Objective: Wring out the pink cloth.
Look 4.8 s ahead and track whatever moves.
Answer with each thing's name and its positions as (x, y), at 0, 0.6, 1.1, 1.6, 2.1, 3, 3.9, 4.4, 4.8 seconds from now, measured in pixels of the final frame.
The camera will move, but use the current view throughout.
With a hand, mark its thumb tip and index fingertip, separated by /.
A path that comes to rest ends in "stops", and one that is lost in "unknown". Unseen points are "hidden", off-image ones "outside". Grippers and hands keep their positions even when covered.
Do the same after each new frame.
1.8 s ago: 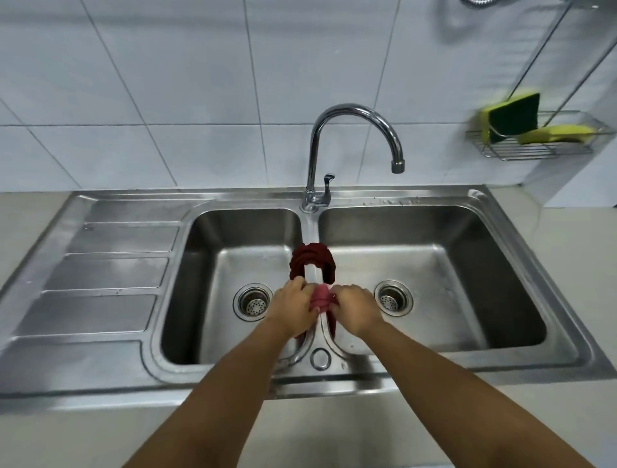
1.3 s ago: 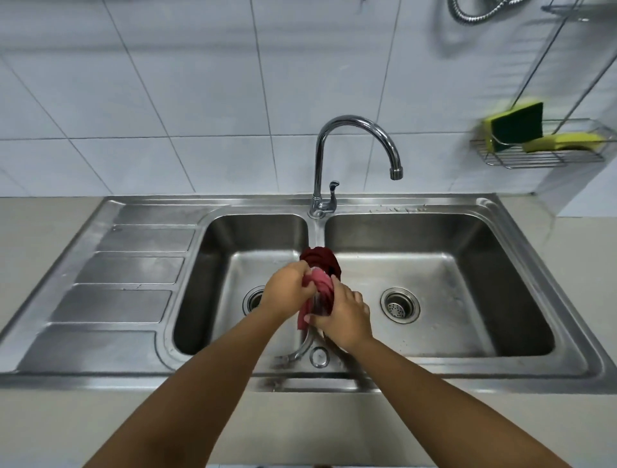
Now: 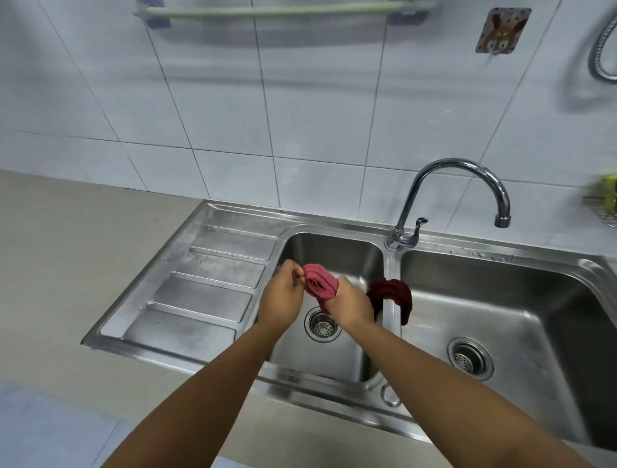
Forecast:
pink cloth: (320, 283) (330, 290) (337, 301) (324, 311) (332, 290) (325, 310) (331, 306) (325, 302) (321, 285)
left hand: (300, 277)/(302, 278) (321, 295)/(325, 264) (332, 302)/(328, 296) (310, 327)/(315, 328) (307, 312)/(318, 277) (325, 322)/(311, 328) (327, 316)/(319, 324) (321, 315)/(311, 307) (325, 304)/(317, 280)
right hand: (326, 296)/(333, 291) (328, 321)/(330, 308) (345, 306)/(345, 311) (337, 306)/(336, 302) (335, 313)/(338, 306) (333, 309)/(344, 312) (344, 301)/(347, 300) (338, 316)/(334, 298) (333, 279)/(333, 283)

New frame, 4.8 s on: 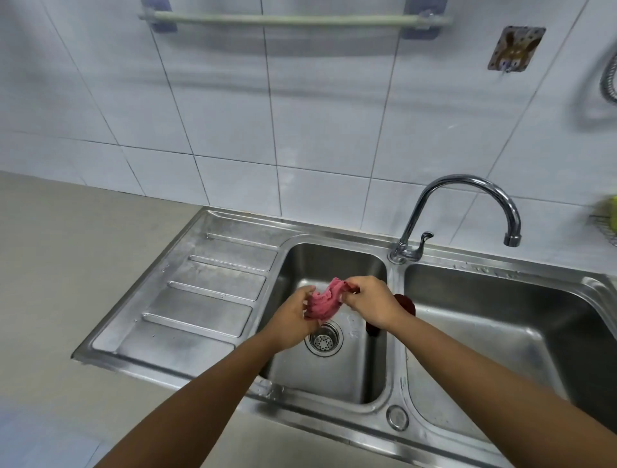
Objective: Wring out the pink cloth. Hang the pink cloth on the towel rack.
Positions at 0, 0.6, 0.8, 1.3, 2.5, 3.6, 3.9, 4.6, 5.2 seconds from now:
pink cloth: (326, 301) (333, 291) (326, 289) (308, 290) (306, 310) (319, 291) (318, 293) (202, 91) (214, 215)
left hand: (330, 321)/(321, 295) (326, 284)/(324, 284) (320, 271)/(318, 271) (303, 259)/(307, 263) (283, 248)/(293, 246) (270, 247)/(276, 252) (271, 250)/(268, 253) (119, 124)/(119, 125) (107, 156)/(126, 153)
right hand: (339, 295)/(338, 299) (346, 276)/(339, 267) (344, 272)/(332, 265) (339, 271)/(331, 266) (328, 293)/(339, 287) (383, 279)/(375, 275) (380, 267)/(374, 266) (297, 121)/(272, 113) (275, 139)/(259, 138)

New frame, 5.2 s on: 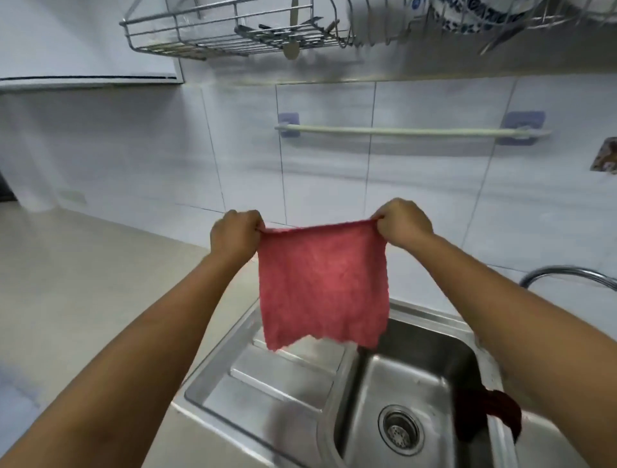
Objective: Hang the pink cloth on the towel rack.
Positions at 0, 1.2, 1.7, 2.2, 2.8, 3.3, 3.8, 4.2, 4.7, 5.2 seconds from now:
pink cloth: (324, 285) (330, 274) (330, 249) (348, 174) (355, 191) (357, 187) (354, 186) (355, 182) (357, 176) (361, 172)
left hand: (251, 230)/(261, 227) (261, 241)/(271, 240) (270, 171)/(268, 171) (282, 111)/(289, 103) (299, 117)/(293, 117) (306, 119)/(299, 116) (312, 123)/(310, 119) (316, 129)/(313, 125) (311, 132)/(306, 124) (312, 135)/(307, 124)
right hand: (386, 224)/(369, 221) (394, 252)/(378, 251) (381, 182)/(382, 177) (376, 105)/(373, 102) (362, 126)/(373, 131) (360, 125)/(375, 127) (363, 131)/(370, 134) (352, 124)/(369, 124) (356, 129)/(373, 133) (365, 133)/(380, 132)

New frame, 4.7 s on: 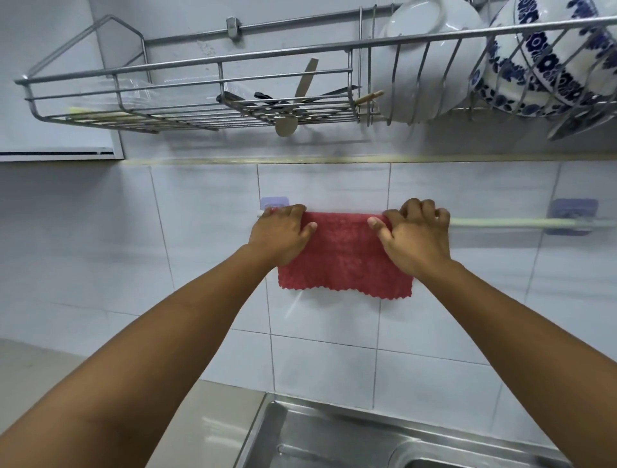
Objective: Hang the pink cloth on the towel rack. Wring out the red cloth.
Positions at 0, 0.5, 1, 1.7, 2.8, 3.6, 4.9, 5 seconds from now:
pink cloth: (342, 253) (347, 248) (348, 248) (351, 245) (322, 233) stops
left hand: (313, 221)/(301, 209) (313, 224)/(302, 209) (310, 224)/(299, 204) (311, 243)/(297, 211) outside outside outside outside
right hand: (375, 218)/(390, 218) (388, 223)/(399, 218) (394, 227)/(406, 216) (401, 238)/(412, 215) outside outside outside outside

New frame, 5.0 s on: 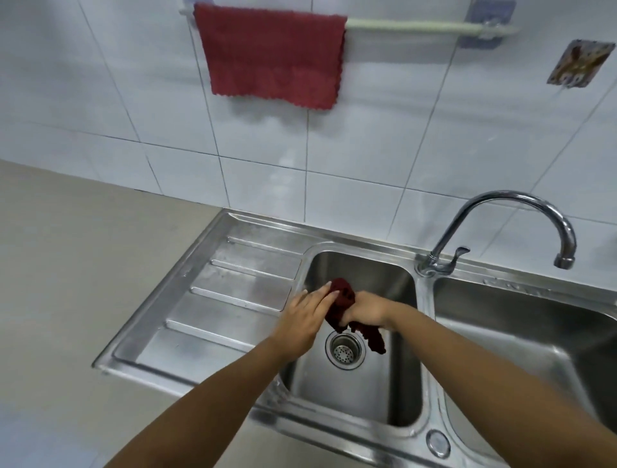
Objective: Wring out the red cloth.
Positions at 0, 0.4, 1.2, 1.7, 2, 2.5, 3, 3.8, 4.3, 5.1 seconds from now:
dark red cloth: (342, 304) (342, 326) (346, 311) (342, 317) (344, 317) (350, 323) (344, 313) (341, 325) (343, 331) (338, 327)
left hand: (307, 326)/(330, 292) (332, 329)/(328, 322) (338, 318)/(328, 318) (333, 318)/(337, 291) (338, 317)/(334, 308) (342, 331)/(335, 336) (330, 331)/(333, 310) (309, 328)/(332, 311) (318, 323)/(335, 312) (329, 332)/(332, 311)
right hand: (342, 324)/(340, 319) (346, 342)/(352, 336) (359, 315)/(361, 302) (344, 346)/(357, 336) (353, 323)/(363, 327) (356, 325)/(367, 326) (360, 314)/(361, 309) (329, 347)/(333, 338) (349, 340)/(342, 335) (346, 343)/(353, 338)

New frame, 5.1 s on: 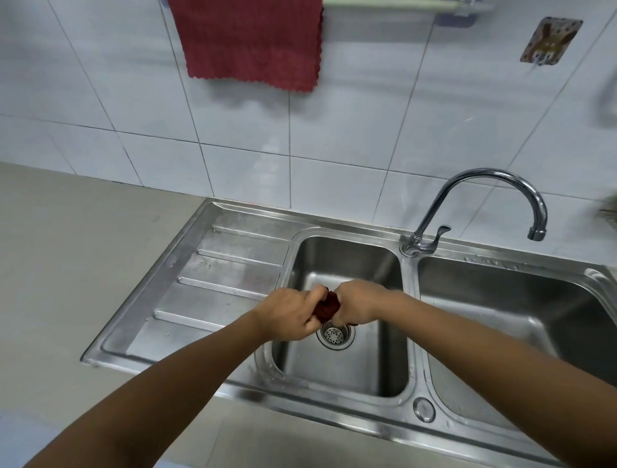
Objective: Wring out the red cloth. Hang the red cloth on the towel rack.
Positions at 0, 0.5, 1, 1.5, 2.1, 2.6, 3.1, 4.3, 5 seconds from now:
dark red cloth: (327, 307) (330, 303) (337, 304) (342, 306) (340, 306) (333, 300) (349, 309) (339, 296) (314, 306)
left hand: (318, 312)/(320, 291) (322, 305)/(314, 299) (338, 313)/(322, 322) (338, 315)/(329, 305) (338, 316)/(324, 307) (317, 293)/(313, 296) (330, 290)/(330, 276) (322, 241)/(325, 229) (339, 234)/(332, 235)
right hand: (335, 322)/(342, 316) (345, 300)/(338, 296) (350, 293)/(345, 290) (357, 300)/(359, 299) (349, 317)/(350, 300) (352, 290)/(345, 285) (346, 263)/(337, 258) (329, 240)/(333, 248) (325, 284)/(340, 277)

